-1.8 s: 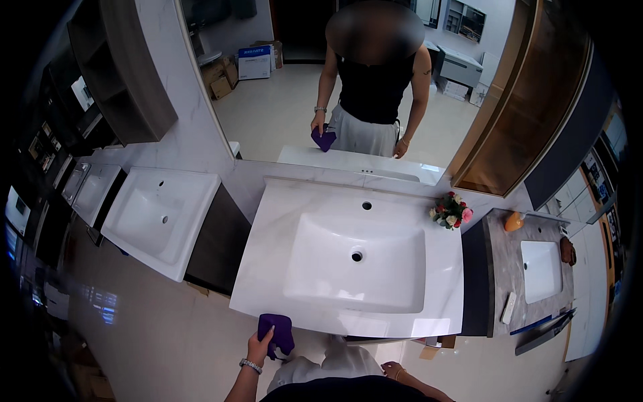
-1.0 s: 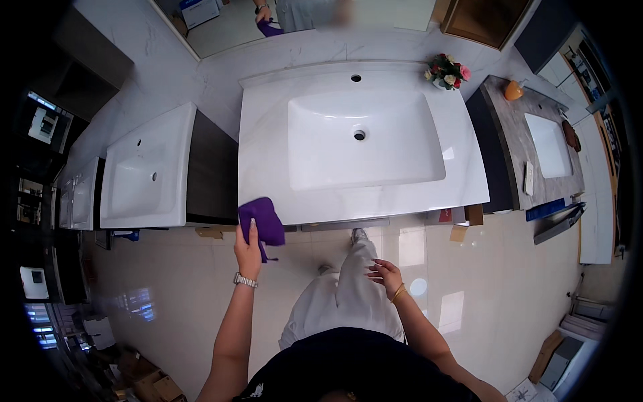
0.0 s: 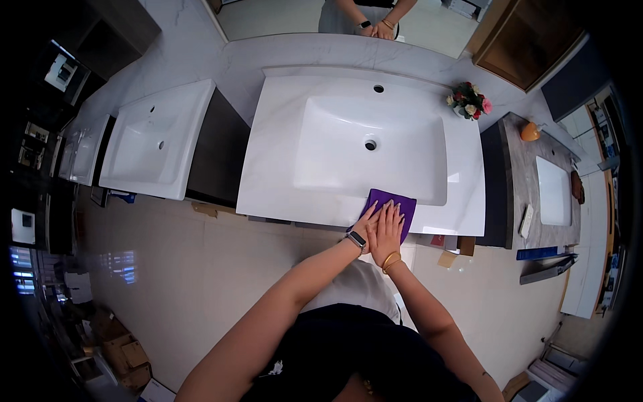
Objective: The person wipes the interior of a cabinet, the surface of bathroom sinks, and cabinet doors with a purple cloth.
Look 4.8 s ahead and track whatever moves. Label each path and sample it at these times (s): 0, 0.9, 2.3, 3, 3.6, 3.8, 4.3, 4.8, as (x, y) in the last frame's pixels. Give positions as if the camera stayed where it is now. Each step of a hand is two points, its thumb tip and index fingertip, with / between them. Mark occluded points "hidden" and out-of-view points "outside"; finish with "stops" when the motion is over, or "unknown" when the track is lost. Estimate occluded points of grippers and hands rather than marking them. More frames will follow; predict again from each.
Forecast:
purple cloth: (390, 214) (219, 229) (184, 166) (205, 113) (197, 128) (190, 151) (184, 173) (182, 180)
left hand: (384, 238)/(398, 214) (215, 244)/(219, 237) (188, 191)/(191, 167) (207, 133)/(211, 110) (199, 153)/(204, 127) (192, 175)/(197, 149) (184, 198)/(191, 175) (181, 202)/(189, 192)
right hand: (367, 227)/(384, 206) (194, 242)/(203, 227) (166, 184)/(178, 167) (181, 121)/(196, 111) (180, 140)/(190, 126) (174, 163)/(184, 148) (164, 192)/(176, 175) (163, 196)/(171, 178)

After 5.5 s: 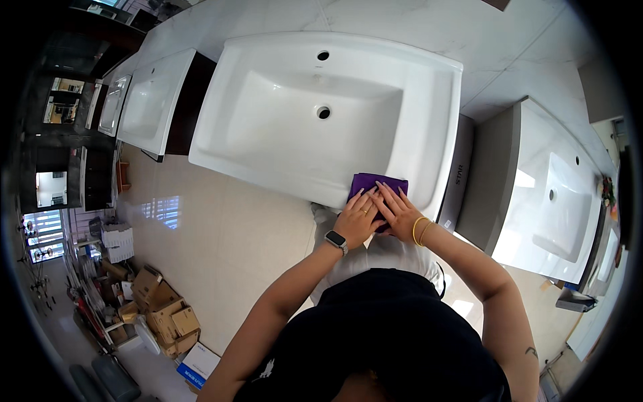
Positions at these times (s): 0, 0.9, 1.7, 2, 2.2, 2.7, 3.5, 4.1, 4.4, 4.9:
purple cloth: (379, 195) (243, 160) (220, 153) (221, 145) (224, 140) (239, 103) (297, 70) (405, 85) (382, 59) (252, 46)
left hand: (383, 223)/(380, 194) (246, 181)/(243, 159) (231, 149)/(217, 136) (233, 144)/(222, 126) (238, 141)/(228, 119) (254, 105)/(246, 83) (312, 65)/(310, 50) (422, 98)/(435, 85) (388, 64)/(406, 65) (251, 48)/(270, 40)
right hand: (381, 235)/(372, 195) (246, 183)/(235, 160) (302, 163)/(306, 136) (306, 171)/(308, 146) (292, 170)/(298, 148) (299, 175)/(309, 157) (291, 174)/(303, 159) (281, 172)/(296, 160) (284, 172)/(297, 163) (296, 174)/(303, 170)

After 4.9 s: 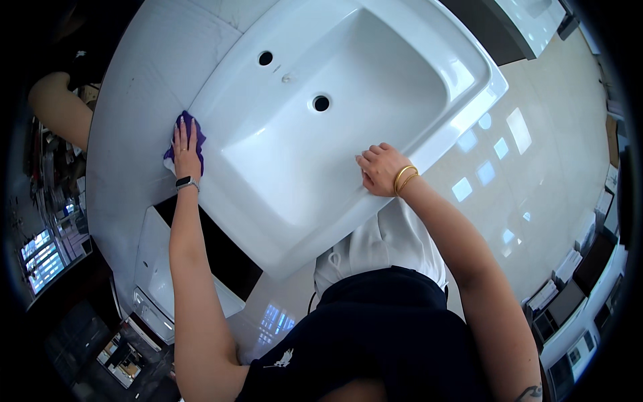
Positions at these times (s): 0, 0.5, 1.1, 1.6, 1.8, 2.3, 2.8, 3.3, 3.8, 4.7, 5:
purple cloth: (186, 144) (240, 187) (342, 171) (291, 154) (271, 140) (330, 145) (334, 148) (339, 106) (399, 107) (326, 190) (305, 218)
left hand: (187, 146)/(192, 119) (252, 189)/(246, 171) (366, 159)/(368, 140) (309, 158)/(310, 136) (294, 146)/(286, 121) (360, 150)/(343, 126) (359, 160)/(355, 133) (366, 105)/(352, 84) (422, 125)/(425, 99) (344, 204)/(345, 181) (326, 237)/(324, 212)
right hand: (366, 173)/(365, 163) (371, 168)/(366, 157) (363, 166)/(348, 140) (360, 167)/(352, 140) (364, 168)/(352, 142) (366, 175)/(375, 172) (370, 172)/(370, 166) (368, 178)/(371, 173) (369, 180)/(372, 175) (369, 166)/(359, 148) (369, 162)/(359, 147)

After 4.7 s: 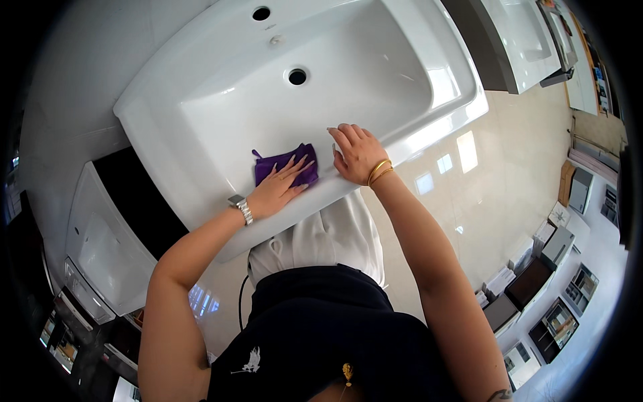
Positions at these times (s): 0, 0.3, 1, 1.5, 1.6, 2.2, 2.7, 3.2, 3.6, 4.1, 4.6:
purple cloth: (286, 169) (260, 196) (356, 145) (438, 92) (443, 89) (334, 157) (230, 225) (259, 212) (363, 148) (450, 78) (401, 121)
left hand: (304, 187)/(307, 162) (281, 220)/(282, 192) (371, 166)/(375, 144) (464, 118)/(467, 92) (467, 119)/(470, 92) unknown
right hand: (339, 151)/(333, 131) (339, 148)/(333, 130) (361, 165)/(356, 136) (449, 105)/(449, 84) (448, 101)/(447, 82) (331, 174)/(322, 143) (240, 256)/(222, 234) (264, 244)/(251, 215) (357, 171)/(361, 137) (457, 95)/(461, 74) (399, 150)/(407, 120)

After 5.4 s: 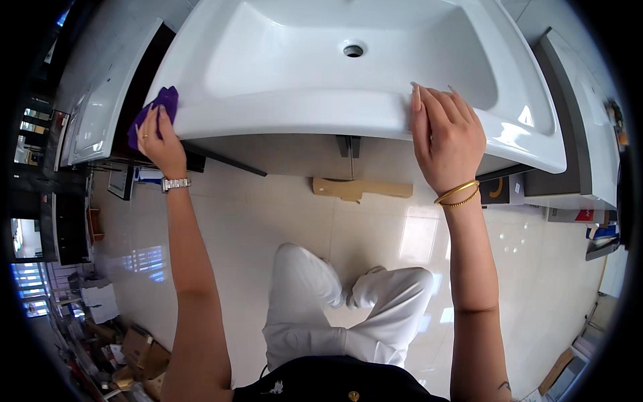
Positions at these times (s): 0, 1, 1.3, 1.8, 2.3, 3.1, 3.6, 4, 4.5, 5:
purple cloth: (154, 118) (217, 115) (180, 126) (314, 120) (242, 120) (488, 131) (394, 131) (299, 119) (300, 106) (193, 138)
left hand: (164, 113)/(160, 105) (229, 103)/(213, 97) (194, 110)/(181, 106) (342, 116)/(334, 101) (252, 115)/(248, 101) (493, 142)/(519, 137) (397, 146)/(415, 132) (323, 134)/(319, 112) (326, 129)/(319, 105) (211, 122)/(181, 129)
right hand: (417, 99)/(419, 92) (410, 65)/(424, 75) (416, 63)/(424, 76) (409, 66)/(418, 76) (396, 69)/(409, 85) (381, 73)/(393, 80) (401, 68)/(413, 74) (411, 67)/(419, 68) (337, 155)/(312, 145) (345, 126)/(318, 115)

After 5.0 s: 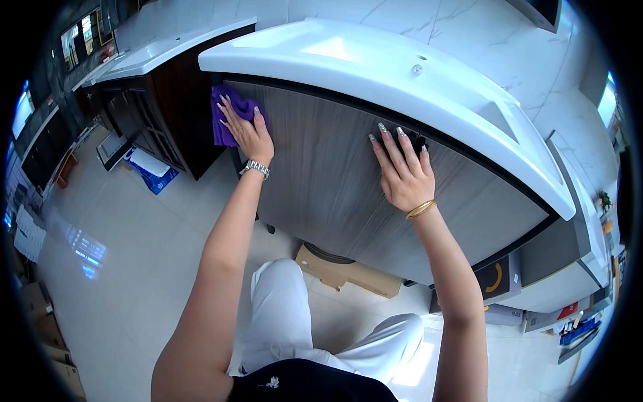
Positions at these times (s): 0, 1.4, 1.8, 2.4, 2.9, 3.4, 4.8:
purple cloth: (232, 116) (274, 230) (347, 241) (349, 185) (420, 190) (486, 185) (355, 220)
left hand: (260, 111)/(226, 101) (257, 214)/(268, 213) (323, 225)/(344, 230) (385, 217)/(380, 186) (416, 224)/(438, 206) (487, 216)/(512, 208) (344, 236)/(366, 231)
right hand: (390, 169)/(378, 141) (391, 165)/(372, 141) (390, 167)/(374, 139) (383, 228)/(386, 204) (401, 210)/(419, 186) (472, 203)/(495, 182) (334, 240)/(357, 223)

